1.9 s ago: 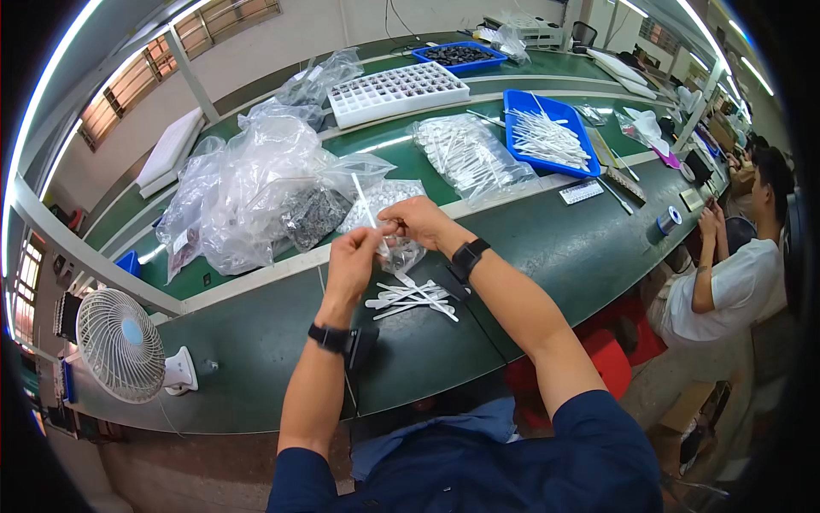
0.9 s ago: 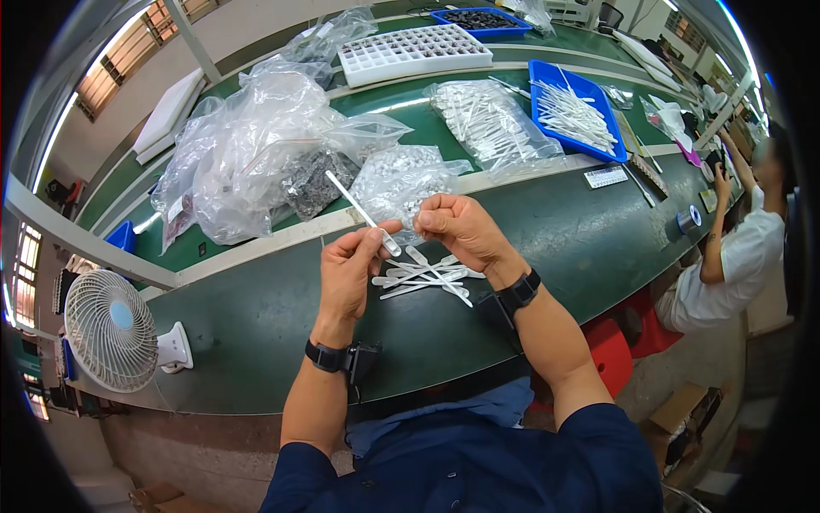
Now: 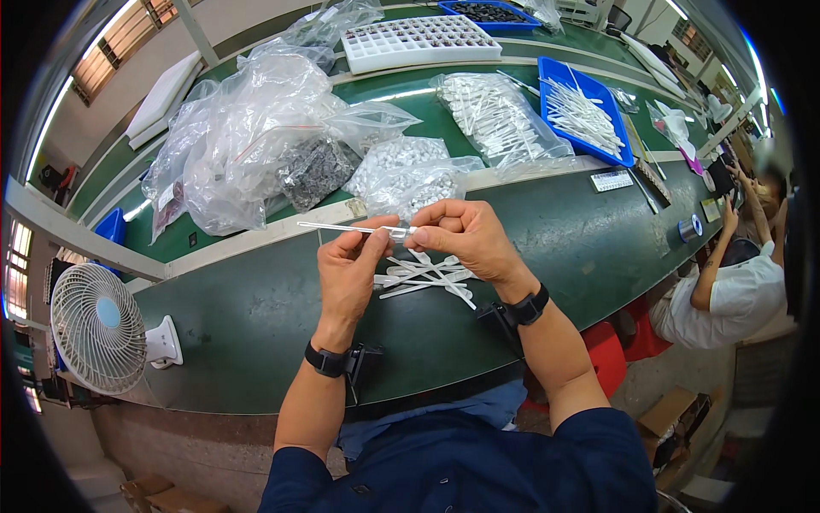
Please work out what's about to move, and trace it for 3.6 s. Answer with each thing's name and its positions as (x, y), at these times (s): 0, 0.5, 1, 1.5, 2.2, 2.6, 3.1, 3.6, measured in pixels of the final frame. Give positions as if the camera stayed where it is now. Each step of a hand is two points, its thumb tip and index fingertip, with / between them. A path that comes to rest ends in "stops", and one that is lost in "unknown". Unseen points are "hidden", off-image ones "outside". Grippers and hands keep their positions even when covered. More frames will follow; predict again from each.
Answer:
long white plastic pointer: (355, 228) (362, 232) (363, 227) (366, 225) (366, 227) (369, 228) (366, 226) (376, 214)
small white plastic cap: (413, 231) (402, 233) stops
left hand: (383, 231)/(391, 220) (388, 236)/(399, 221) (389, 234)/(400, 227) (390, 234)/(404, 234) (393, 235)/(404, 234) (394, 242)/(396, 245) (395, 241)/(400, 234) (393, 237)/(394, 229)
right hand: (420, 233)/(412, 224) (414, 237)/(414, 228) stops

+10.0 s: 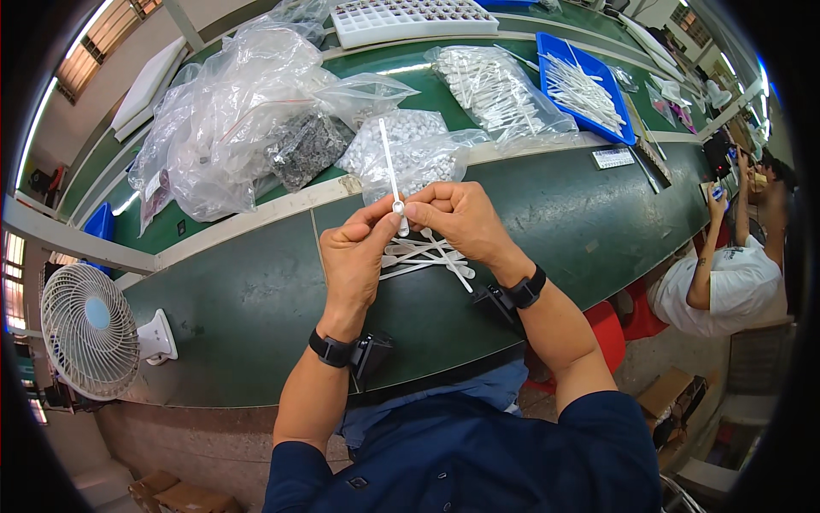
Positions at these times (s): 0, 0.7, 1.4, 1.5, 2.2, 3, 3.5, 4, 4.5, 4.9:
long white plastic pointer: (392, 177) (394, 180) (397, 180) (393, 180) (389, 177) (373, 189) (369, 194) (369, 194) (370, 191) (372, 187)

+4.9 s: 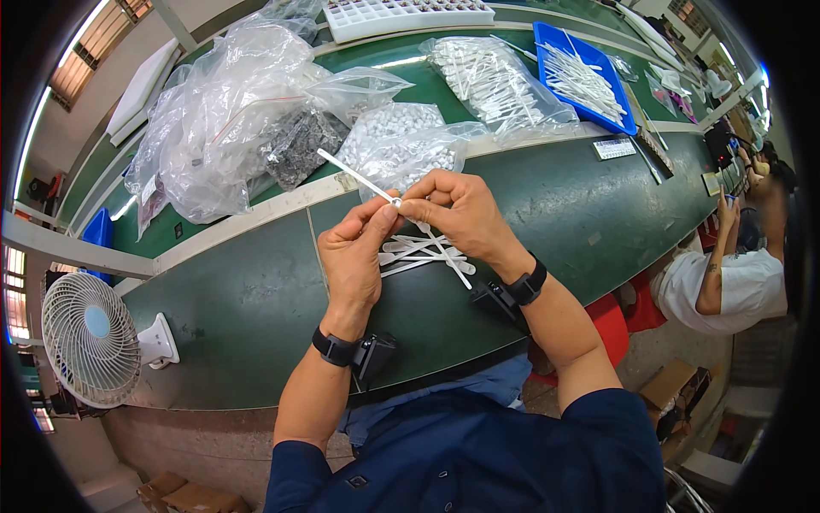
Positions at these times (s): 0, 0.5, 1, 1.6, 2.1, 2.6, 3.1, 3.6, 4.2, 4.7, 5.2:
long white plastic pointer: (368, 183) (372, 179) (385, 178) (379, 176) (380, 175) (381, 174) (371, 175) stops

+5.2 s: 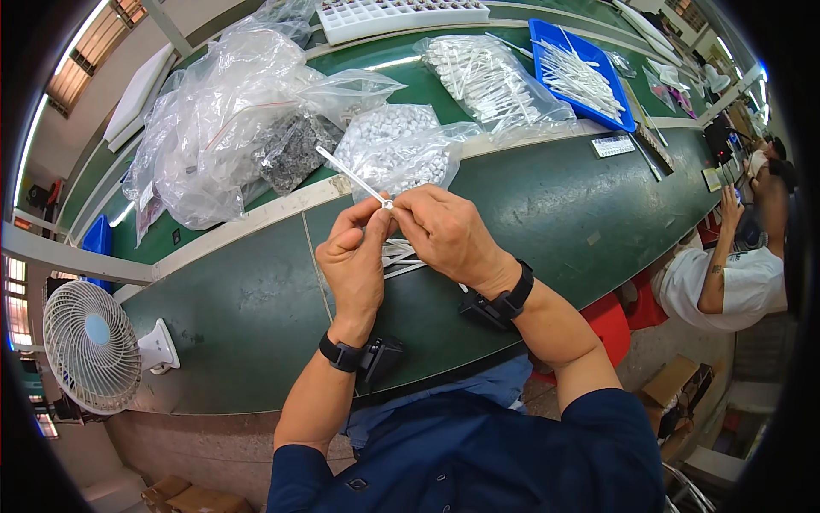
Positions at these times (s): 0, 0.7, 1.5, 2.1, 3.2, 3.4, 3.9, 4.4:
left hand: (382, 213)/(384, 201) (381, 213)/(385, 205) (382, 214)/(389, 212) (377, 213)/(382, 209) (380, 215)/(387, 223) (381, 216)/(388, 226) (383, 217)/(384, 213) (377, 215)/(380, 206)

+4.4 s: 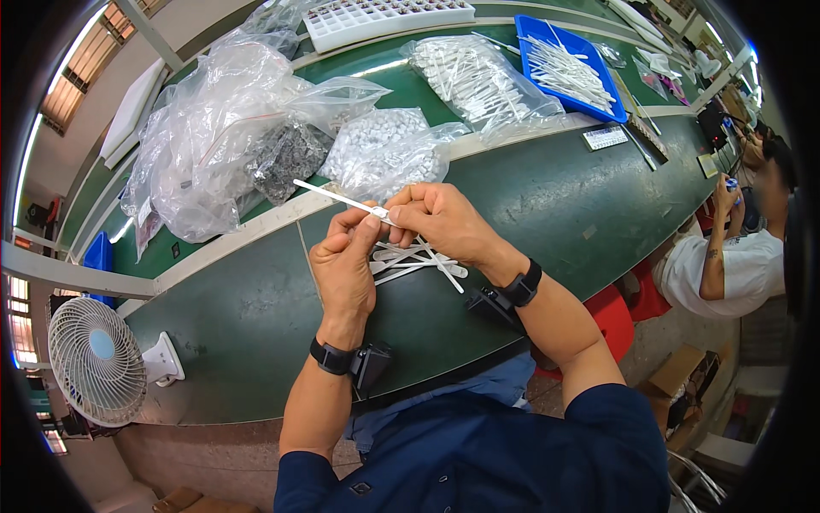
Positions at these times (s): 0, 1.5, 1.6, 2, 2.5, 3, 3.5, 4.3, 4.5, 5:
right hand: (390, 214)/(385, 217) (386, 212)/(383, 214) (387, 210)/(383, 213) (389, 213)/(387, 216) (390, 217)/(392, 210) (392, 217)/(393, 213) (396, 206)/(394, 199) (392, 212)/(392, 212) (390, 210)/(388, 212) (389, 216)/(393, 222)

